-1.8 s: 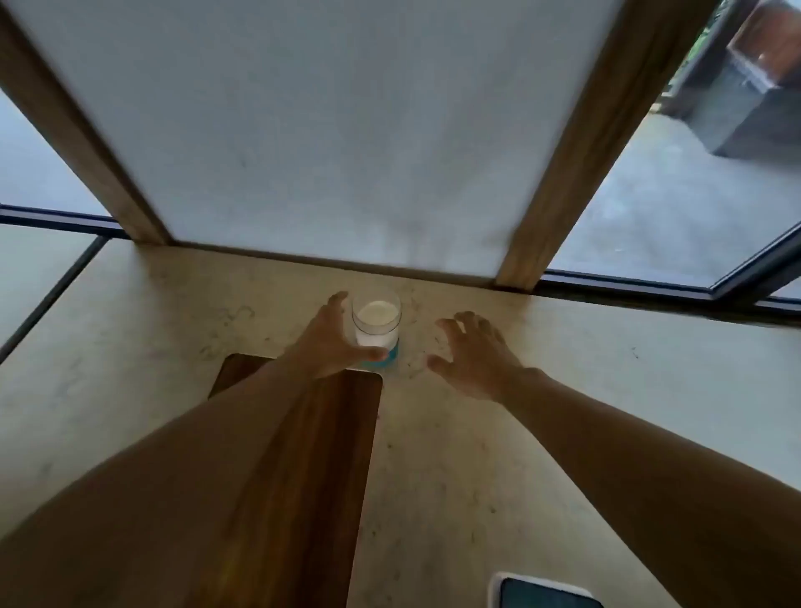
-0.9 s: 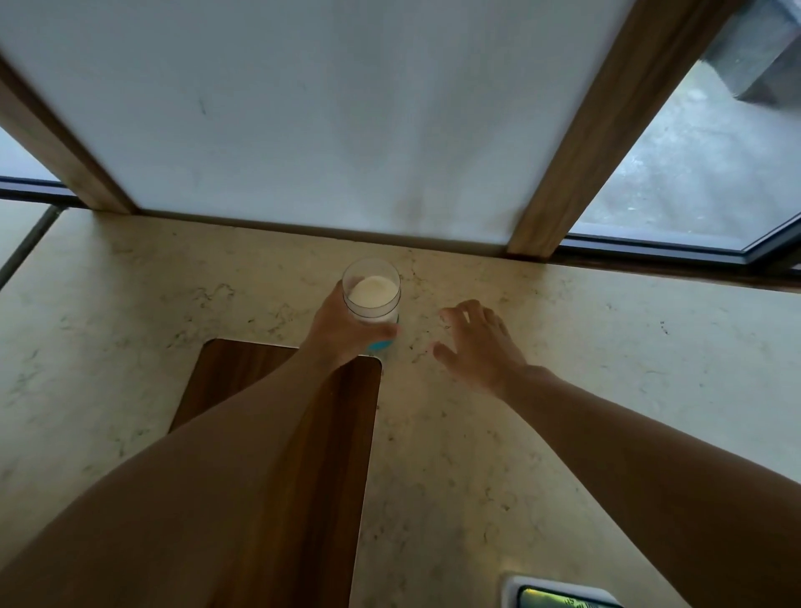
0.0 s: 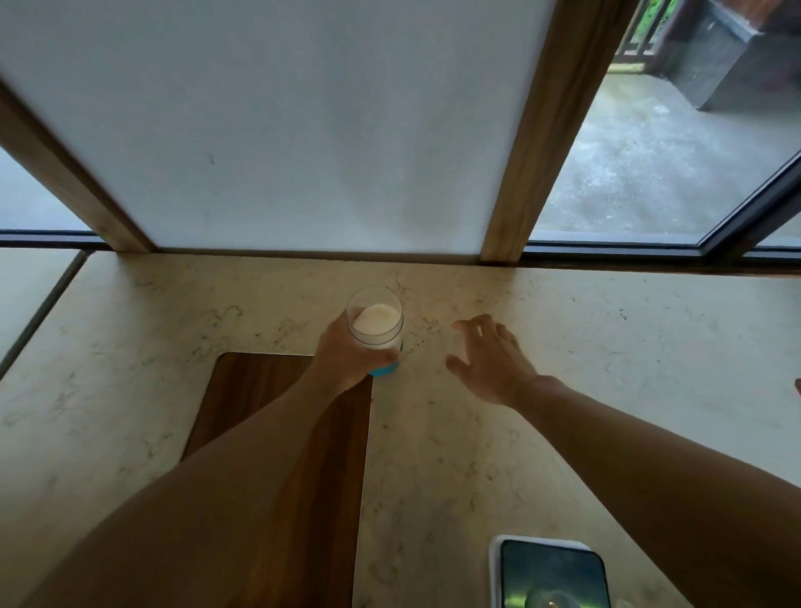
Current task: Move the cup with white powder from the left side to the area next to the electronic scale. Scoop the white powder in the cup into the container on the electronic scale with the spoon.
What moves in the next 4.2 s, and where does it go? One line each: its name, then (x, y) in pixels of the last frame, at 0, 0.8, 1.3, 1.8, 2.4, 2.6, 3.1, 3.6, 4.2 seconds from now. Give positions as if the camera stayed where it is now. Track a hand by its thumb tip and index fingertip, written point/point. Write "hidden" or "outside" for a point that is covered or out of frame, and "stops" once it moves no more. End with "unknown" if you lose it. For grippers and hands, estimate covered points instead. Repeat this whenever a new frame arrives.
clear cup of white powder with blue base: (377, 331) (461, 478) (502, 588) outside outside outside outside outside outside
left hand: (404, 356)/(381, 310) (491, 520)/(473, 459) outside/(507, 545) outside/(496, 583) outside/(490, 603) outside/(487, 603) outside/(487, 591) outside/(479, 576) outside/(497, 584)
right hand: (444, 358)/(455, 321) (542, 494)/(552, 439) (625, 607)/(624, 547) outside outside outside outside outside outside

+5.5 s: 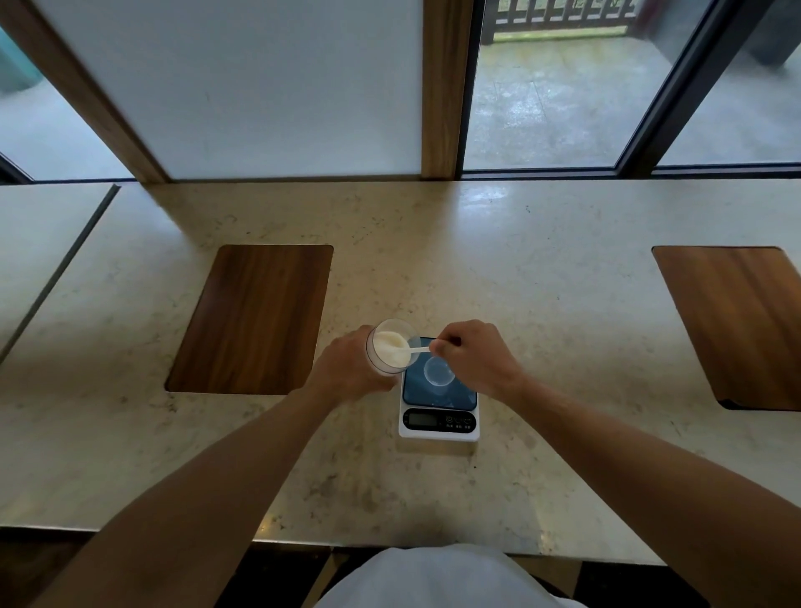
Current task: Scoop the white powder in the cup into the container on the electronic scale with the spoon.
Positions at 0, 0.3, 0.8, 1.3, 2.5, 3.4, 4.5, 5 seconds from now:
clear cup of white powder with blue base: (390, 351) (388, 349) (385, 350) (370, 357) (369, 371) (368, 369) (372, 366) (377, 368)
white plastic spoon: (421, 350) (419, 345) (427, 334) (455, 339) (465, 370) (463, 367) (467, 362) (465, 344)
left hand: (401, 380)/(386, 332) (403, 378)/(383, 332) (402, 374)/(383, 332) (389, 380)/(366, 340) (383, 396)/(362, 353) (384, 393)/(362, 350) (388, 391)/(366, 354) (397, 390)/(373, 350)
right hand: (435, 338)/(432, 350) (440, 334)/(437, 345) (454, 323)/(449, 336) (483, 331)/(480, 344) (487, 361)/(484, 374) (482, 359)/(483, 371) (482, 362)/(490, 371) (490, 339)/(490, 350)

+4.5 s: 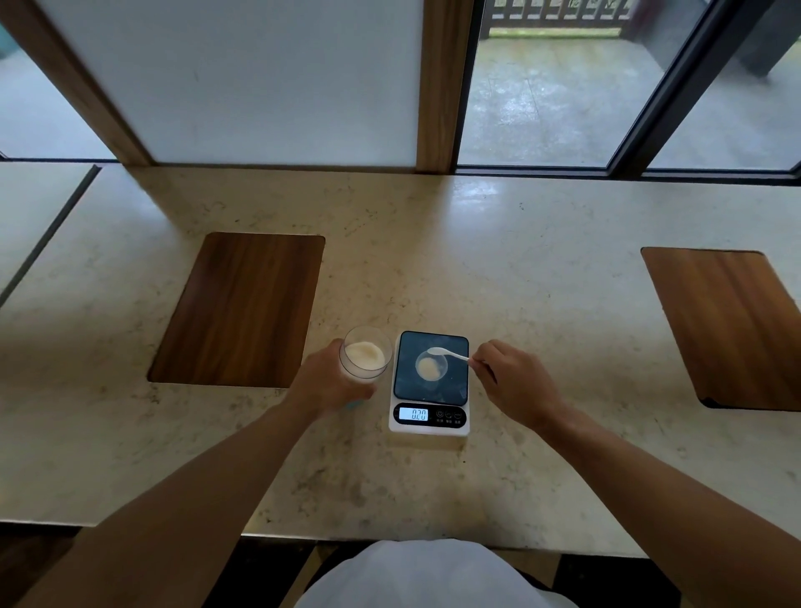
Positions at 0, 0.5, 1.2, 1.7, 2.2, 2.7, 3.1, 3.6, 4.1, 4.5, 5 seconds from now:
clear cup of white powder with blue base: (364, 360) (369, 362) (379, 359) (381, 364) (383, 364) (381, 364) (381, 362) (382, 357) (382, 355) (370, 357) (367, 364)
white plastic spoon: (461, 357) (459, 339) (414, 348) (412, 357) (412, 362) (413, 363) (413, 361) (420, 350) (434, 338) (451, 342) (460, 362)
left hand: (380, 386)/(358, 347) (389, 384)/(365, 344) (396, 386)/(374, 341) (392, 393)/(378, 346) (392, 394)/(380, 347) (392, 391)/(379, 348) (394, 390)/(380, 347) (393, 377)/(383, 344) (399, 378)/(381, 337) (389, 383)/(367, 341) (384, 388)/(364, 346)
right hand: (475, 358)/(483, 367) (484, 335)/(484, 346) (425, 343)/(433, 346) (420, 346)/(428, 355) (421, 351)/(424, 364) (419, 352)/(423, 368) (422, 348)/(426, 365) (436, 337)/(437, 353) (462, 329)/(460, 343) (480, 333)/(476, 348) (481, 353)/(481, 368)

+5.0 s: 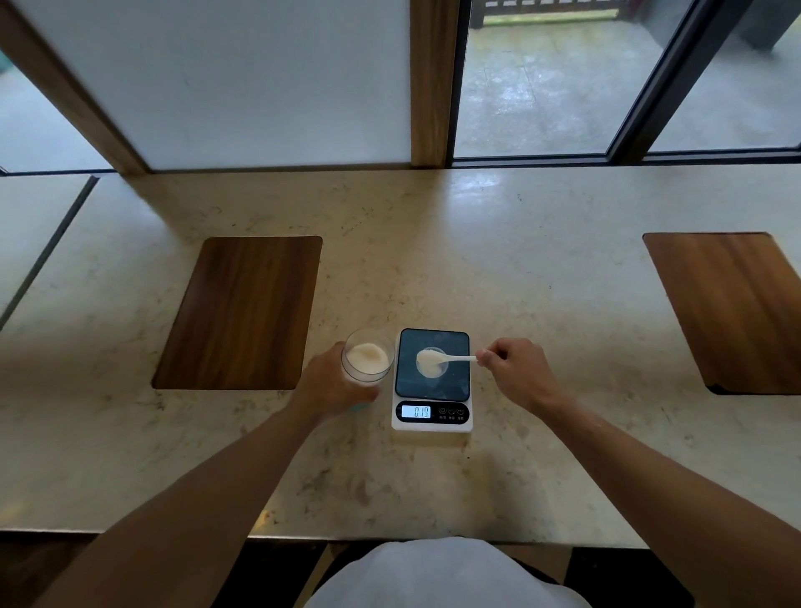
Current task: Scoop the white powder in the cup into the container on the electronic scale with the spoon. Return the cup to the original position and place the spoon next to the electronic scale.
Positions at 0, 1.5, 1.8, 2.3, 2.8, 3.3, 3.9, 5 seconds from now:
clear cup of white powder with blue base: (367, 364) (366, 362) (367, 363) (368, 362) (361, 336) (338, 280) (317, 198) (299, 190)
white plastic spoon: (459, 359) (458, 355) (461, 353) (460, 352) (442, 319) (397, 266) (372, 216) (360, 214)
left hand: (384, 387)/(363, 346) (385, 385)/(363, 344) (384, 386)/(363, 346) (388, 387)/(367, 349) (385, 353)/(362, 321) (358, 298)/(342, 269) (338, 213)/(316, 189) (321, 205)/(289, 184)
right hand: (480, 348)/(480, 363) (473, 350)/(479, 360) (474, 348)/(483, 361) (480, 348)/(485, 359) (456, 336)/(445, 342) (400, 286)/(394, 289) (375, 232)/(371, 235) (363, 228)/(359, 228)

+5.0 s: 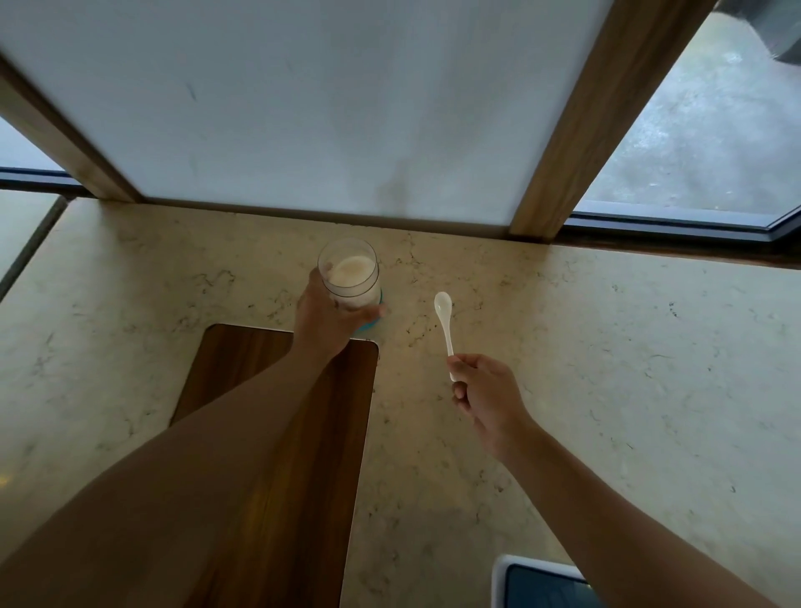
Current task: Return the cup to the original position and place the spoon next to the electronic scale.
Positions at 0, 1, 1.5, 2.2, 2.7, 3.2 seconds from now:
clear cup of white powder with blue base: (354, 285) (358, 300) stops
white plastic spoon: (448, 338) (610, 505) outside outside outside outside
left hand: (386, 310)/(338, 264) (471, 549)/(409, 452) outside/(445, 593) outside outside outside
right hand: (451, 364)/(444, 363) (615, 544)/(605, 536) outside outside outside outside

